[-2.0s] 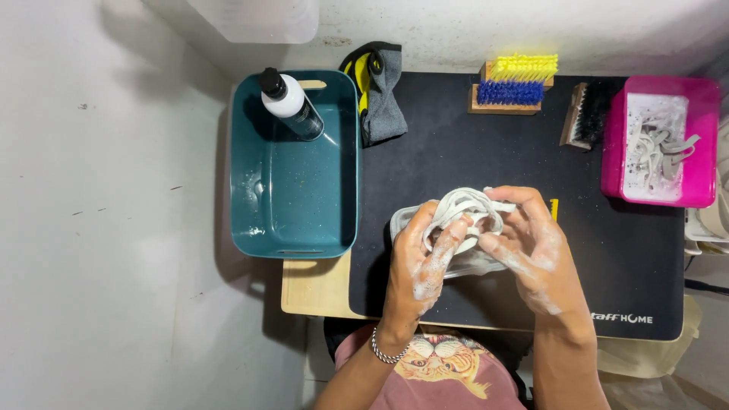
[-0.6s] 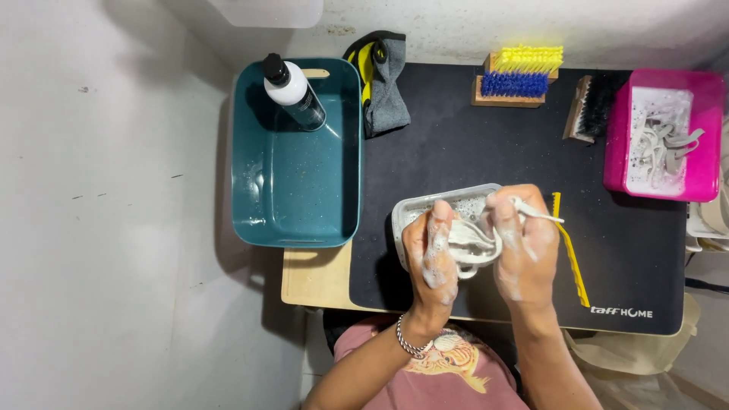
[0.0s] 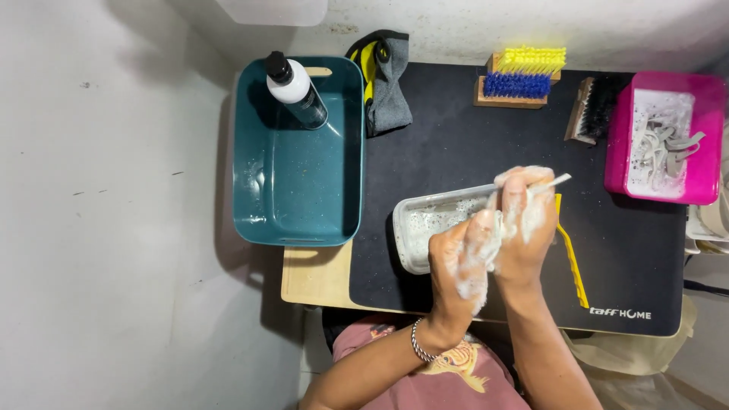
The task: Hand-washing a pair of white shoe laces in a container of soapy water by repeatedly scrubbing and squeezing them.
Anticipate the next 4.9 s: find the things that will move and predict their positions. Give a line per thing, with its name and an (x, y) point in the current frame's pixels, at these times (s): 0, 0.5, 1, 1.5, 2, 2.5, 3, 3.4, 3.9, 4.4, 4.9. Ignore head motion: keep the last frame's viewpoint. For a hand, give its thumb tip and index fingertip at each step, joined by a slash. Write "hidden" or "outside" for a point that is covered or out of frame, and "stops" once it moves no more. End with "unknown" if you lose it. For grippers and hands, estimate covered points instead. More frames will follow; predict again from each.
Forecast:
bunch of white shoelaces: (493, 231) (471, 220) (486, 237) (469, 241) (488, 238) (468, 218) (478, 214) (504, 220) (473, 239) (468, 234) (481, 241)
left hand: (482, 219)/(477, 256) (427, 208)/(443, 224) (460, 214)/(476, 245) (478, 216)/(474, 232) (475, 252)/(454, 231) (442, 183)/(459, 204) (460, 206)/(471, 213) (481, 238)/(472, 218) (425, 220)/(484, 233) (458, 257)/(441, 218) (439, 223)/(458, 233)
right hand: (518, 179)/(504, 187) (456, 244)/(478, 212) (527, 215)/(502, 236) (497, 204)/(494, 244) (502, 196)/(492, 225) (498, 210)/(480, 224) (481, 216)/(488, 196) (527, 215)/(511, 192) (499, 221)/(495, 211) (470, 238)/(476, 217) (487, 225)/(480, 196)

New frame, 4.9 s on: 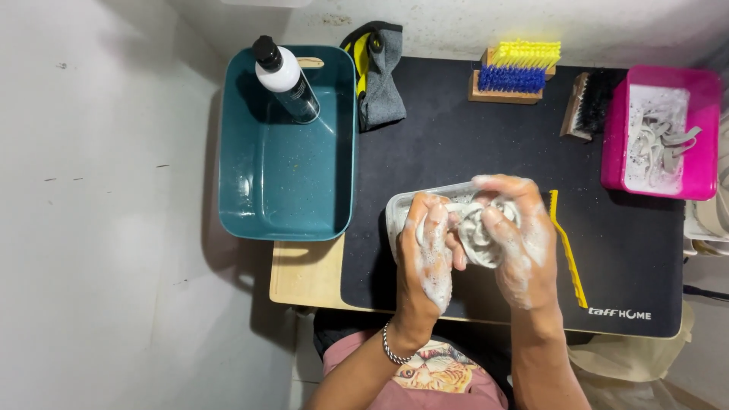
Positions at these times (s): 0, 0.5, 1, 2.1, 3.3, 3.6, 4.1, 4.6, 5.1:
bunch of white shoelaces: (478, 230) (489, 229) (475, 223) (482, 205) (481, 209) (471, 223) (456, 210) (453, 225) (464, 223)
left hand: (434, 211)/(454, 222) (455, 223)/(484, 207) (466, 230)/(467, 232) (468, 229)/(465, 256) (463, 205)/(464, 223) (474, 228)/(446, 194) (462, 215)/(429, 191) (431, 197)/(428, 235) (454, 230)/(455, 224)
right hand: (484, 213)/(478, 185) (520, 200)/(509, 200) (496, 197)/(481, 196) (505, 161)/(509, 211) (514, 189)/(501, 201) (493, 202)/(483, 249) (463, 210)/(465, 246) (456, 228)/(460, 257) (468, 217)/(474, 247)

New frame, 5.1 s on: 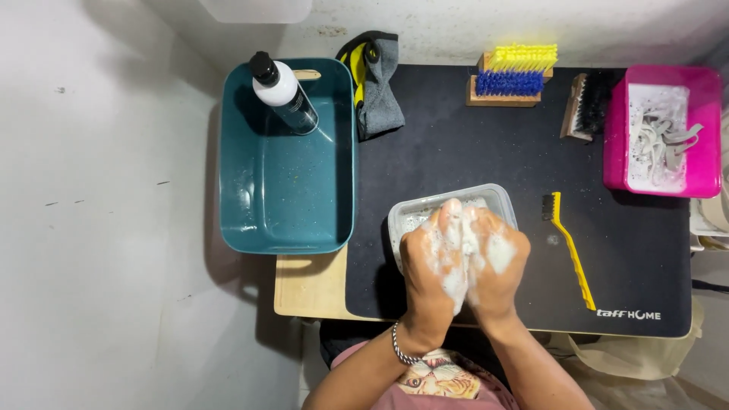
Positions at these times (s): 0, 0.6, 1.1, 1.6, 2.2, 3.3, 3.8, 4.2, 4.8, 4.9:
bunch of white shoelaces: (466, 231) (465, 219) (468, 216) (472, 222) (455, 212) (450, 228) (459, 228) (469, 229) (486, 239) (479, 230)
left hand: (456, 238)/(457, 231) (427, 226)/(445, 229) (463, 226)/(461, 218) (496, 256)/(470, 218) (465, 218)/(452, 218) (422, 208)/(431, 218) (455, 207)/(441, 232) (438, 239)/(434, 211) (464, 228)/(459, 205) (469, 237)/(445, 196)
right hand: (470, 225)/(477, 256) (500, 205)/(483, 208) (470, 235)/(485, 201) (489, 226)/(490, 218) (477, 239)/(472, 190) (505, 234)/(462, 206) (472, 250)/(474, 242) (498, 225)/(478, 196) (518, 214)/(501, 228) (509, 212)/(495, 231)

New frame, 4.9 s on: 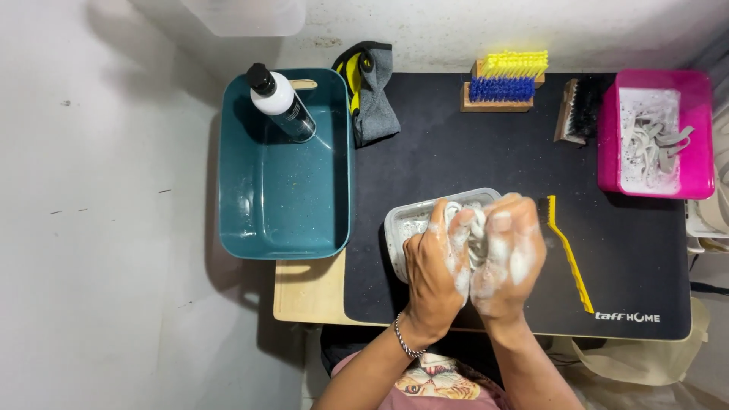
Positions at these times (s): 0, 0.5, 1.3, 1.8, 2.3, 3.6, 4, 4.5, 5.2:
bunch of white shoelaces: (473, 233) (451, 243) (479, 250) (446, 214) (472, 210) (461, 256) (471, 236) (472, 240) (466, 261)
left hand: (464, 241)/(440, 201) (447, 240)/(418, 219) (483, 261)/(459, 234) (425, 206)/(447, 205) (425, 214)/(461, 208) (462, 237)/(443, 263) (457, 248)/(432, 234) (480, 248)/(439, 207) (467, 259)/(437, 229)
right hand: (500, 215)/(487, 234) (462, 241)/(457, 273) (514, 207)/(507, 250) (467, 209)/(451, 192) (479, 199)/(469, 201) (471, 234)/(472, 275) (472, 198)/(474, 201) (488, 237)/(480, 272) (475, 247)/(486, 293)

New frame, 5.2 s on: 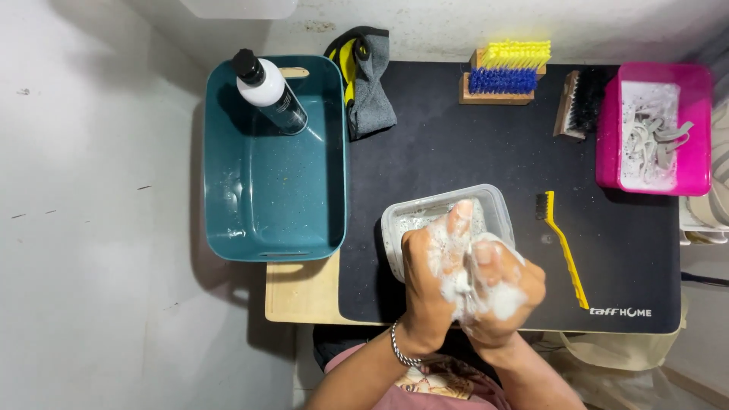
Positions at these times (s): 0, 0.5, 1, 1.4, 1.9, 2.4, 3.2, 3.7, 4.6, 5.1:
bunch of white shoelaces: (468, 264) (454, 257) (454, 250) (463, 233) (470, 233) (472, 219) (463, 235) (475, 236) (458, 216) (467, 230)
left hand: (467, 260)/(437, 229) (450, 245)/(413, 228) (444, 227)/(444, 244) (459, 269)/(440, 241) (459, 262)/(442, 237) (463, 258)/(445, 235) (446, 237)/(446, 256) (447, 223)/(439, 202) (441, 240)/(413, 210) (449, 240)/(452, 273)
right hand: (480, 252)/(489, 299) (460, 235)/(474, 286) (464, 223)/(471, 266) (492, 177)/(509, 230) (490, 177)/(508, 236) (487, 178)/(491, 234) (472, 202)/(498, 251) (528, 175)/(475, 223) (483, 229)/(472, 238) (497, 212)/(470, 203)

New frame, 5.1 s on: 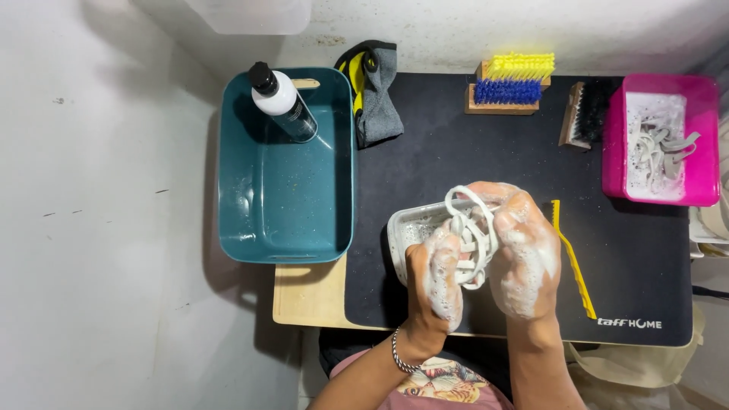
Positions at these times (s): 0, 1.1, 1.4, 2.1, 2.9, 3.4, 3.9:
bunch of white shoelaces: (472, 235) (470, 237) (462, 220) (459, 231) (469, 253) (474, 244) (477, 244)
left hand: (454, 244)/(457, 277) (452, 256)/(449, 268) (488, 238)/(470, 244) (431, 243)/(413, 218) (471, 251)/(438, 221) (475, 246)/(441, 216) (486, 254)/(438, 219)
right hand: (501, 217)/(475, 208) (491, 246)/(487, 187) (483, 233)/(485, 188) (461, 271)/(488, 201) (503, 205)/(498, 246) (493, 227)/(489, 267) (492, 228)/(499, 271)

